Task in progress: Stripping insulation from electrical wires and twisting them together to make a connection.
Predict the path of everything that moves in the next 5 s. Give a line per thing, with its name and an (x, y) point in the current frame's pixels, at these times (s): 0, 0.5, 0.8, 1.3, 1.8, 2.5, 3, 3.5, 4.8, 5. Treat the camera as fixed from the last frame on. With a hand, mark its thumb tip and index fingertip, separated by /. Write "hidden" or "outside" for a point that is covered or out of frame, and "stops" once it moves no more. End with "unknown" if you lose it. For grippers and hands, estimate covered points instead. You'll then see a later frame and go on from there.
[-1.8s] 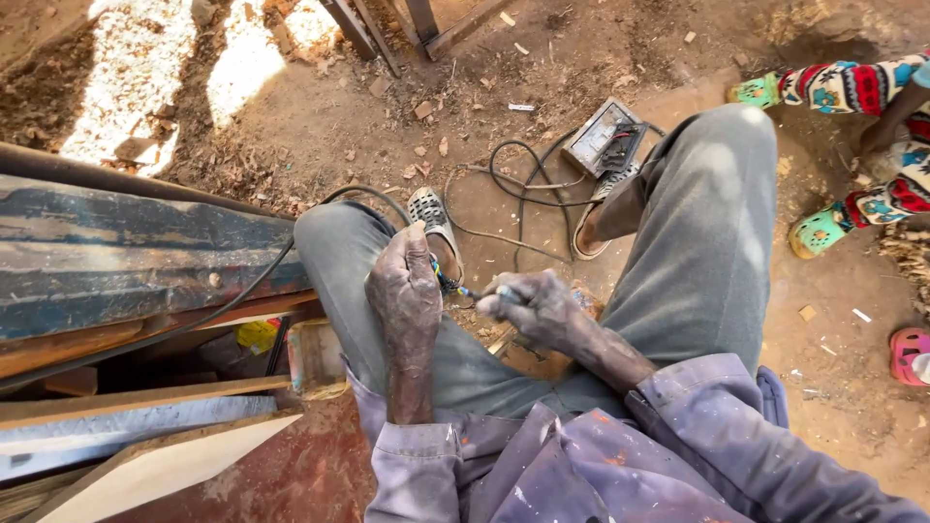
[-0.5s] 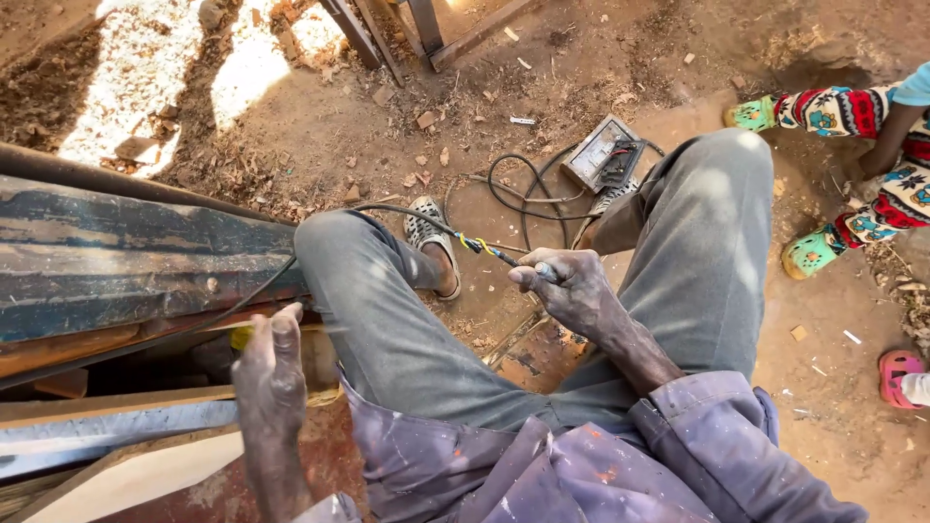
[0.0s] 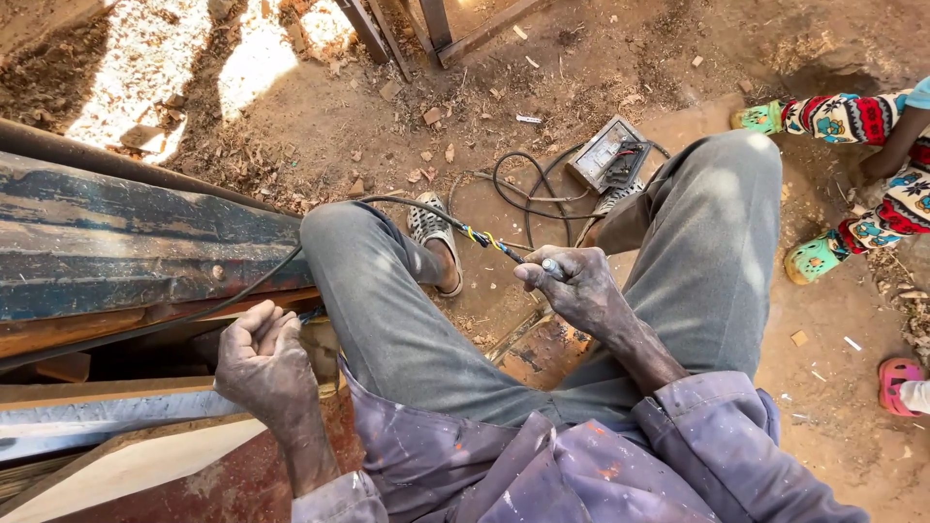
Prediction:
clear-handled tester screwdriver: (552, 269) (550, 270) (551, 267) (553, 264) (545, 280) (542, 234) (517, 229) stops
black cable with spliced coloured wires: (485, 240) (484, 239) (483, 236) (484, 233) (478, 247) (453, 239) (455, 238) (450, 239) stops
strip of black insulating tape: (308, 315) (309, 308) (298, 299) (383, 293) (461, 287) (446, 286) stops
left hand: (302, 315)/(271, 307) (299, 320)/(270, 299) (292, 308)/(253, 299) (378, 201)/(367, 186) (456, 209)/(459, 235) (430, 201)/(437, 220) (429, 200)/(434, 223) (419, 203)/(433, 222) (411, 208)/(433, 220) (410, 208)/(431, 221)
right hand: (516, 268)/(527, 291) (518, 272)/(526, 292) (518, 270)/(524, 288) (519, 264)/(522, 278) (513, 281)/(513, 278) (542, 210)/(518, 223) (532, 217)/(525, 217) (522, 229)/(515, 225) stops

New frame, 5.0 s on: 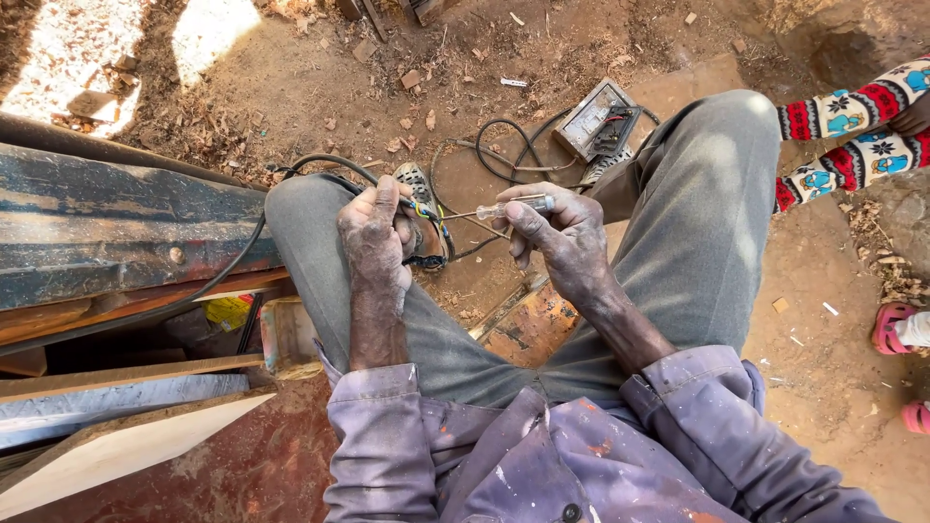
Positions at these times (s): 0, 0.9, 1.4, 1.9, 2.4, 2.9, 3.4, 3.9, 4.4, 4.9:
clear-handled tester screwdriver: (501, 209) (501, 195) (537, 206) (466, 193) (469, 202) (501, 188) (502, 189) (495, 209) (504, 196) (513, 183)
black cable with spliced coloured wires: (426, 212) (431, 209) (436, 217) (443, 219) (448, 220) (437, 221) (434, 218) (418, 198) (420, 190) (432, 188)
strip of black insulating tape: (426, 261) (427, 261) (435, 260) (443, 262) (446, 264) (434, 266) (426, 267) (409, 260) (417, 263) (432, 276)
left hand: (388, 180)/(411, 195) (408, 175)/(416, 199) (423, 176)/(416, 208) (437, 184)/(422, 213) (439, 182)/(426, 215) (409, 178)/(423, 206) (401, 182)/(422, 197) (360, 172)/(389, 184) (377, 179)/(400, 185) (388, 186)/(408, 184)
right hand: (510, 207)/(501, 198) (526, 190)/(511, 181) (529, 185)/(514, 213) (441, 215)/(449, 218) (455, 212)/(470, 224) (471, 200)/(477, 213) (470, 206)/(473, 210) (464, 234)/(464, 227) (474, 206)/(478, 215) (479, 189)/(482, 197)

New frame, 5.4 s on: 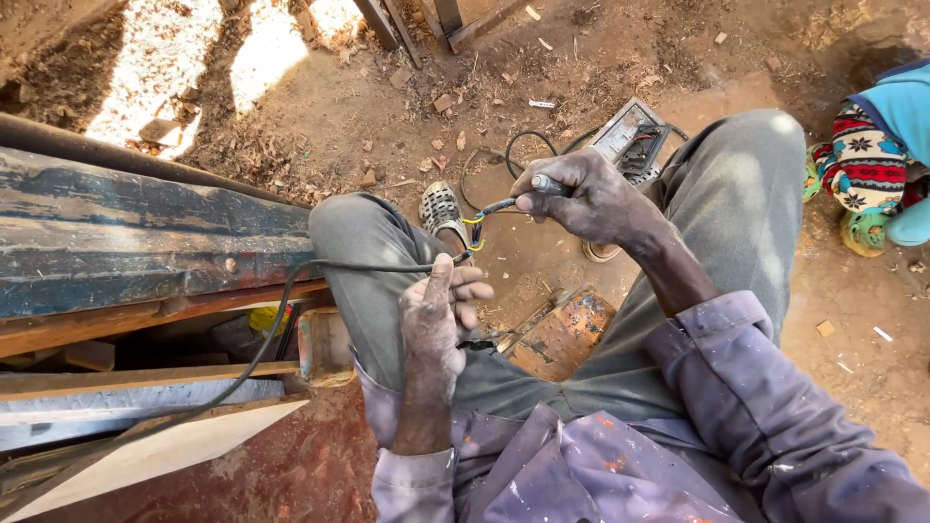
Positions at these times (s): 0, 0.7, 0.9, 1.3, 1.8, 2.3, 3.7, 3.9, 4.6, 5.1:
clear-handled tester screwdriver: (546, 185) (555, 179) (558, 184) (562, 184) (549, 198) (555, 189) (541, 254) (535, 262) (533, 260) (526, 261)
black cable with spliced coloured wires: (475, 232) (463, 198) (468, 203) (483, 216) (477, 222) (483, 230) (484, 243) (481, 247) (468, 259) (465, 272)
strip of black insulating tape: (478, 344) (449, 310) (458, 294) (462, 323) (472, 320) (465, 324) (459, 321) (456, 327) (441, 335) (443, 336)
left hand: (445, 255)/(479, 273) (311, 226)/(414, 210) (424, 199)/(427, 211) (477, 229)/(481, 243) (484, 244)/(478, 239) (476, 248)/(476, 245) (474, 250)/(476, 249) (472, 253)/(476, 253) (465, 274)/(449, 259) (464, 281)/(455, 268)
right hand: (514, 202)/(513, 207) (525, 190)/(533, 207) (524, 191)/(535, 208) (529, 195)/(539, 210) (519, 212)/(531, 227) (530, 186)/(534, 215) (531, 267)/(521, 244) (523, 274)/(510, 253) (525, 273)/(513, 249) (522, 264)/(507, 255)

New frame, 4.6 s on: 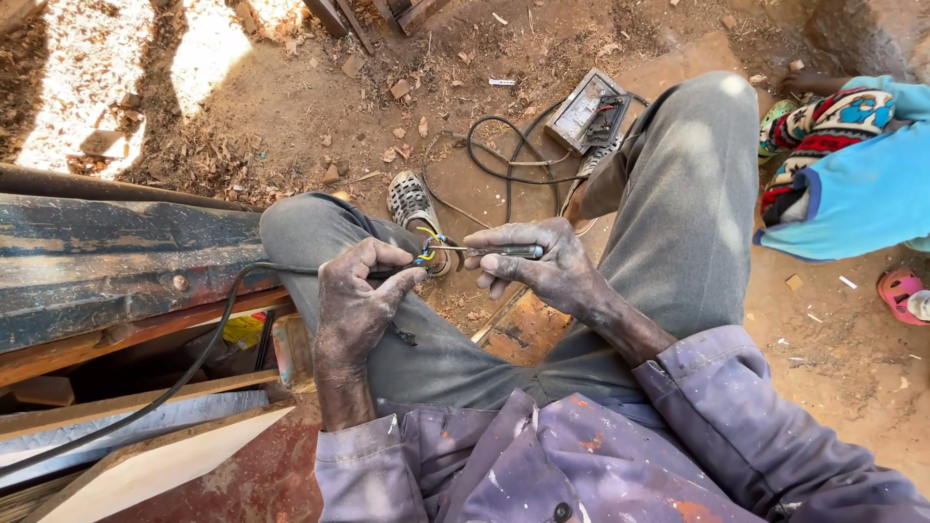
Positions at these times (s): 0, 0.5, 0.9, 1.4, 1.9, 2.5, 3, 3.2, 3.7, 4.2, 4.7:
clear-handled tester screwdriver: (490, 250) (484, 251) (485, 249) (468, 257) (468, 257) (465, 239) (476, 228) (477, 225) (468, 234) stops
black cable with spliced coloured wires: (426, 254) (423, 268) (423, 267) (410, 268) (413, 275) (407, 254) (420, 235) (422, 235) (417, 249) stops
strip of black insulating tape: (405, 336) (406, 336) (404, 325) (396, 318) (388, 319) (360, 310) (138, 208) (63, 285) (140, 446) (227, 419) (208, 424)
left hand: (424, 270)/(407, 257) (423, 278)/(413, 266) (412, 265)/(403, 257) (400, 261)/(399, 255) (412, 267)/(408, 262) (251, 205)/(351, 177) (158, 253)/(116, 224) (81, 296)/(30, 291) (111, 443)/(83, 447) (240, 429)/(212, 422) (193, 427)/(189, 425)
right hand: (483, 265)/(470, 240) (480, 255)/(465, 247) (487, 248)/(466, 245) (458, 274)/(441, 255) (461, 271)/(438, 258) (479, 222)/(452, 230) (493, 213)/(467, 216) (493, 214)/(467, 216) (484, 223)/(459, 227) (482, 227)/(459, 231) (481, 230)/(459, 235)

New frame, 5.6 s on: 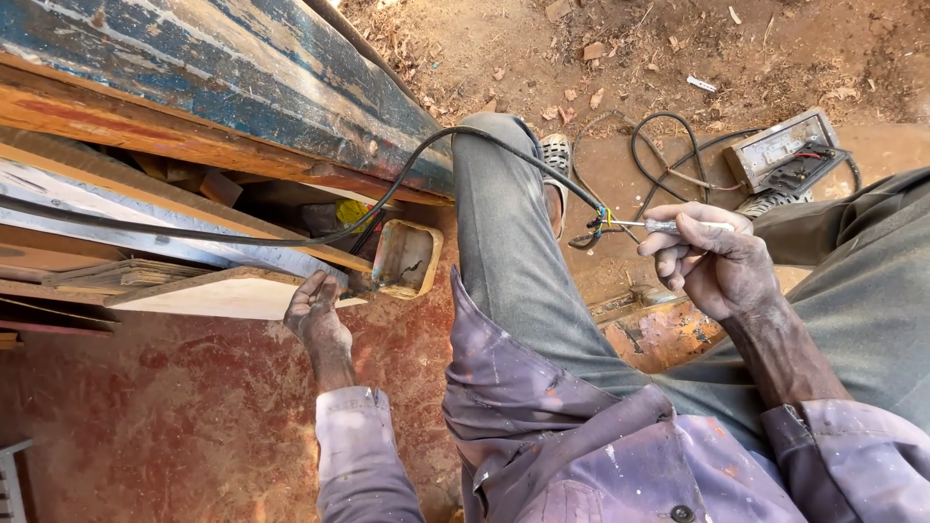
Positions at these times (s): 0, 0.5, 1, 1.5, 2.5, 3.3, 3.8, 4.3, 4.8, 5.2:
clear-handled tester screwdriver: (661, 227) (662, 226) (663, 226) (651, 223) (688, 225) (681, 244) (692, 230) (664, 238) (697, 242) (703, 233)
black cable with spliced coloured wires: (600, 219) (602, 220) (601, 220) (593, 218) (624, 220) (633, 211) (624, 226) (631, 230) (648, 220) (645, 222)
left hand: (336, 280)/(322, 274) (352, 290)/(329, 270) (332, 297)/(319, 264) (346, 276)/(352, 286) (608, 201)/(635, 179) (630, 237)/(648, 243) (640, 248)/(651, 252) (652, 253)/(654, 256) stops
right hand: (684, 225)/(651, 218) (685, 223)/(652, 218) (683, 224)/(650, 218) (677, 225)/(646, 220) (716, 218)/(679, 213) (666, 256)/(656, 228) (705, 220)/(675, 219) (695, 216)/(653, 230) (674, 249)/(673, 220) (685, 236)/(679, 224)

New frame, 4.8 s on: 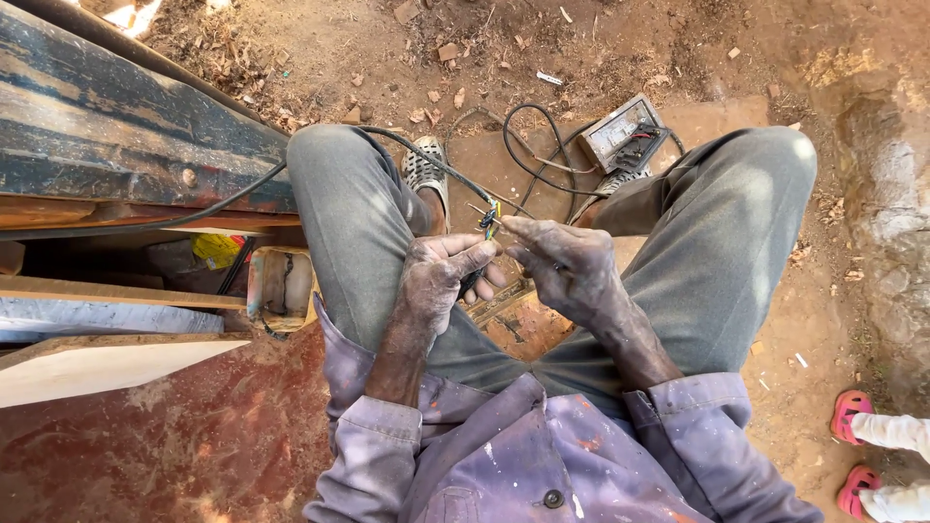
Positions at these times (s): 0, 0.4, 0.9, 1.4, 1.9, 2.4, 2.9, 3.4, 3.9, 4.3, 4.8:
clear-handled tester screwdriver: (523, 240) (530, 230) (519, 233) (524, 219) (530, 213) (556, 199) (574, 214) (620, 185) (517, 223) (505, 232) (509, 222)
black cable with spliced coloured wires: (491, 221) (490, 223) (483, 230) (489, 217) (500, 212) (526, 200) (547, 231) (534, 249) (452, 205) (456, 198) (459, 192)
left hand: (495, 247)/(500, 248) (496, 249)/(502, 247) (497, 244)/(502, 252) (496, 238)/(501, 237) (449, 208)/(444, 192) (495, 180)/(506, 189) (535, 215)/(506, 252) (509, 242)/(503, 275) (427, 209)/(434, 223) (426, 201)/(435, 215) (433, 209)/(440, 227)
right hand: (505, 249)/(498, 222) (514, 235)/(510, 224) (532, 215)/(518, 233) (545, 201)/(519, 221) (558, 191)/(526, 220) (591, 170)/(553, 203) (595, 166)/(575, 200) (644, 147)/(624, 179) (541, 235)/(528, 221) (519, 241)/(508, 239) (519, 226)/(512, 227)

